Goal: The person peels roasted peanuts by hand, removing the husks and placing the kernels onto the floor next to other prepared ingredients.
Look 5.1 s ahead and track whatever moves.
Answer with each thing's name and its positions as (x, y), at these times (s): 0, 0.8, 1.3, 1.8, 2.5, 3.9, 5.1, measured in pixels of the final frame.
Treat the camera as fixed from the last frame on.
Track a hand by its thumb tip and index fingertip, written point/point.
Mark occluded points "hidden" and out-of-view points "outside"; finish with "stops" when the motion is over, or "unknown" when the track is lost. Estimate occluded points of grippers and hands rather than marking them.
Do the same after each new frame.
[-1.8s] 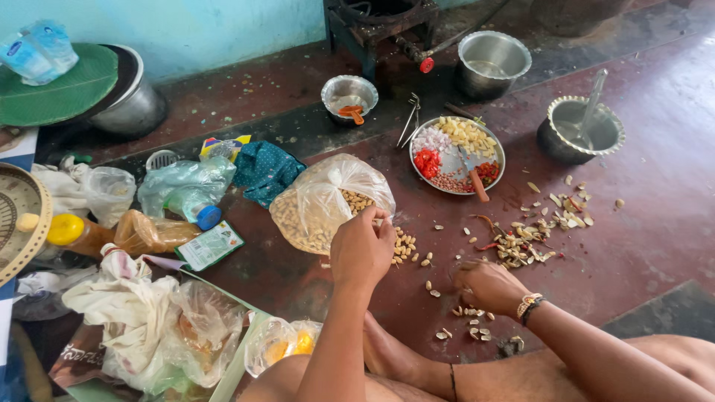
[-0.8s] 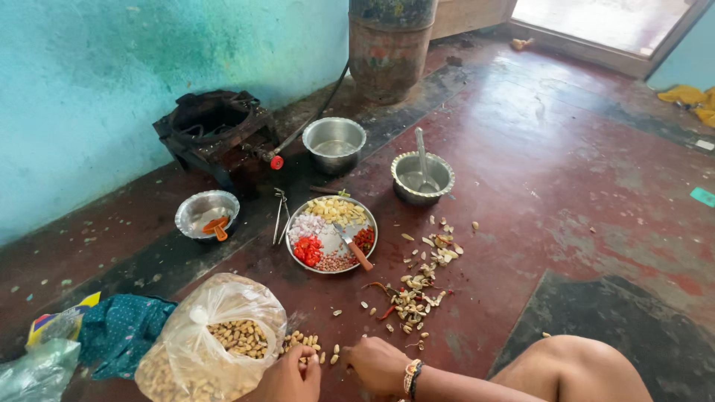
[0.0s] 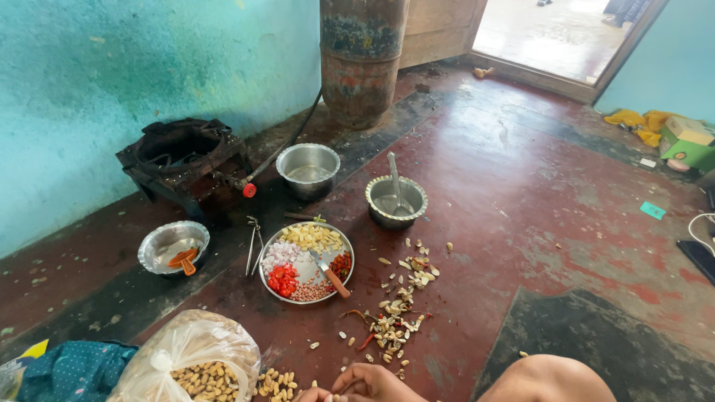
left hand: (336, 395)/(332, 392) (327, 399)/(324, 400) (324, 400)/(326, 401) (325, 393)/(325, 391) (334, 400)/outside (257, 389)/outside (307, 397)/outside
right hand: (337, 396)/(336, 392) (339, 387)/(337, 394) (340, 384)/(340, 393) (343, 381)/(337, 385) (337, 396)/outside outside/(301, 399) (334, 397)/(338, 391)

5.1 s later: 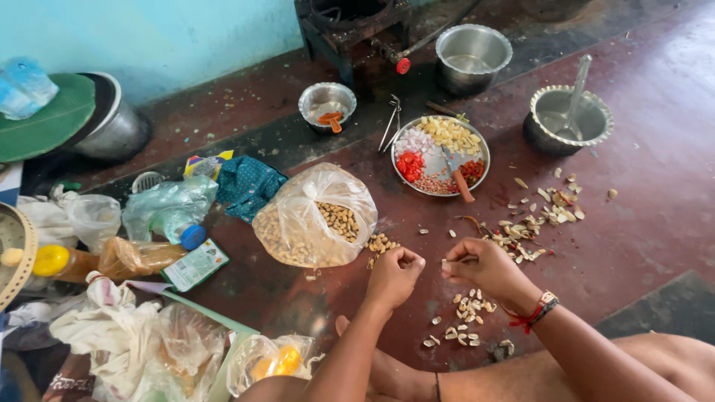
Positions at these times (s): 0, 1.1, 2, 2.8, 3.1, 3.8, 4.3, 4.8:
left hand: (423, 260)/(419, 265) (447, 271)/(443, 267) (390, 243)/(393, 261) (395, 244)/(398, 260) (403, 245)/(400, 265) (444, 263)/(430, 274) (441, 266)/(439, 261) (442, 276)/(433, 264)
right hand: (447, 270)/(449, 268) (446, 269)/(434, 271) (417, 271)/(407, 260) (443, 274)/(459, 274) (444, 281)/(457, 277) (440, 268)/(440, 277) (441, 264)/(437, 257) (443, 260)/(438, 259)

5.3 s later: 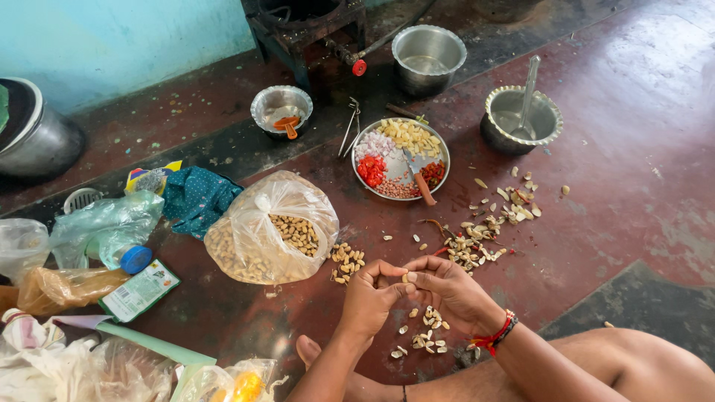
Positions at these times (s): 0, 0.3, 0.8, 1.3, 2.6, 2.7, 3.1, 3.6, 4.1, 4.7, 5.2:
left hand: (413, 288)/(406, 278) (413, 286)/(406, 277) (411, 286)/(408, 274) (418, 287)/(414, 280) (416, 285)/(413, 282) (414, 286)/(411, 283) (408, 290)/(409, 297) (324, 238)/(330, 265) (296, 233)/(307, 262) (350, 251)/(356, 272) (403, 285)/(397, 278)
right hand: (415, 273)/(407, 271) (415, 273)/(406, 271) (413, 277)/(405, 275) (414, 284)/(408, 283) (413, 283)/(412, 291) (410, 285)/(409, 293) (435, 292)/(440, 296) (376, 269)/(371, 264) (348, 269)/(347, 260) (392, 288)/(397, 292) (411, 273)/(403, 270)

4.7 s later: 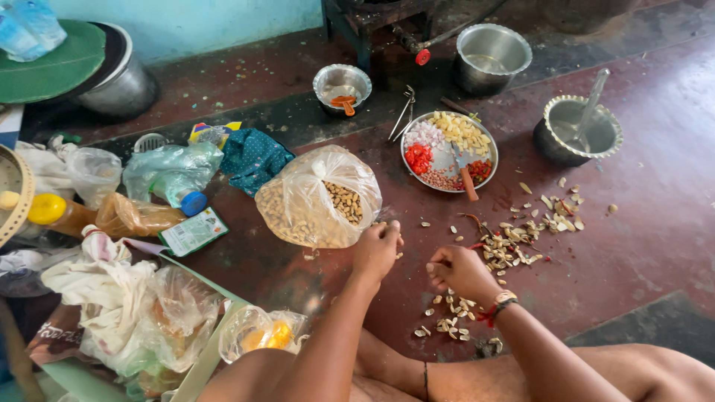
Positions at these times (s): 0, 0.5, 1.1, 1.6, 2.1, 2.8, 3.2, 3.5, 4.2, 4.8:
left hand: (397, 223)/(399, 243) (445, 260)/(439, 254) (444, 252)/(440, 252) (441, 252)/(440, 251) (436, 265)/(434, 267) (350, 203)/(360, 227) (351, 198)/(361, 226) (375, 205)/(385, 232) (442, 255)/(436, 250) (438, 253)/(436, 250)
right hand: (429, 265)/(433, 270) (454, 250)/(446, 248) (455, 245)/(449, 247) (449, 252)/(440, 249) (443, 274)/(440, 280) (404, 240)/(404, 234) (391, 235)/(393, 235) (414, 258)/(418, 259) (447, 253)/(442, 247) (451, 251)/(442, 251)

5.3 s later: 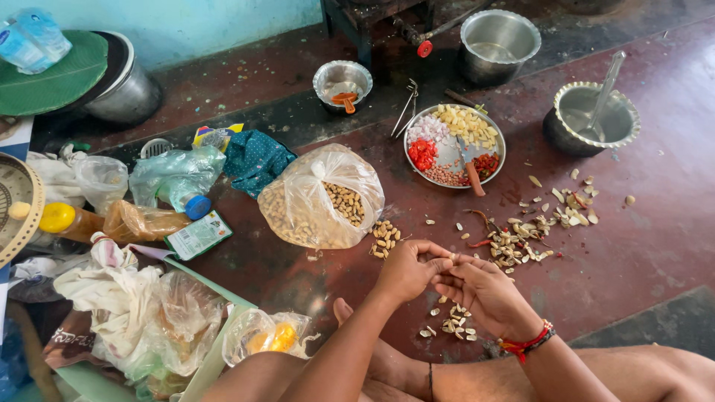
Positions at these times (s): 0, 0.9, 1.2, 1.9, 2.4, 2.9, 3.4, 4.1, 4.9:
left hand: (451, 262)/(450, 259) (439, 286)/(434, 293) (419, 256)/(429, 283) (352, 208)/(361, 221) (362, 210)/(374, 230) (396, 232)/(397, 254) (447, 278)/(438, 267) (446, 260)/(448, 257) (452, 285)/(438, 306)
right hand: (456, 263)/(444, 265) (491, 299)/(485, 303) (446, 284)/(434, 277) (369, 260)/(372, 251) (419, 267)/(425, 265) (434, 283)/(438, 284) (462, 269)/(453, 265) (463, 260)/(455, 259) (469, 283)/(469, 283)

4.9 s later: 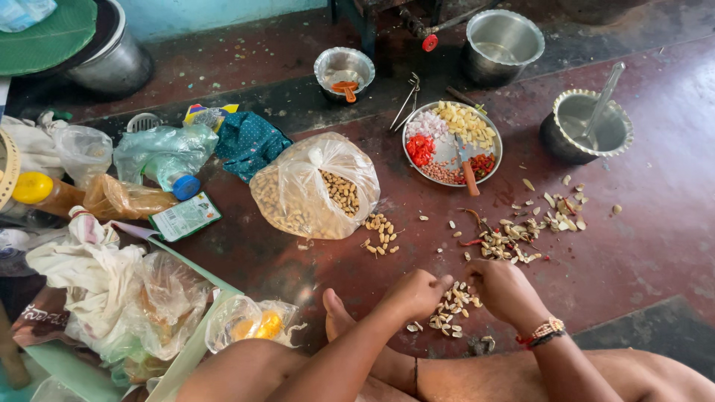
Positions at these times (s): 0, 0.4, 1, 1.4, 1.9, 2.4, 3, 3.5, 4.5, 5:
peanut in shell: hidden hidden hidden (439, 255) (450, 249) (463, 242) (471, 249) (462, 247) (469, 247) hidden
left hand: (451, 275)/(435, 296) (377, 202)/(381, 228) (335, 191)/(343, 218) (372, 201)/(378, 224) (393, 216)/(398, 238) (424, 232)/(428, 235) (466, 255)/(456, 248) (453, 252)/(450, 253) (463, 249)/(460, 250) (447, 254)/(434, 274)
right hand: (468, 274)/(468, 275) (426, 238)/(426, 231) (371, 260)/(374, 251) (440, 271)/(441, 266) (439, 267)/(443, 269) (468, 260)/(469, 250) (473, 246)/(467, 244) (476, 247)/(467, 244) (470, 252)/(464, 253) (475, 256)/(477, 263)

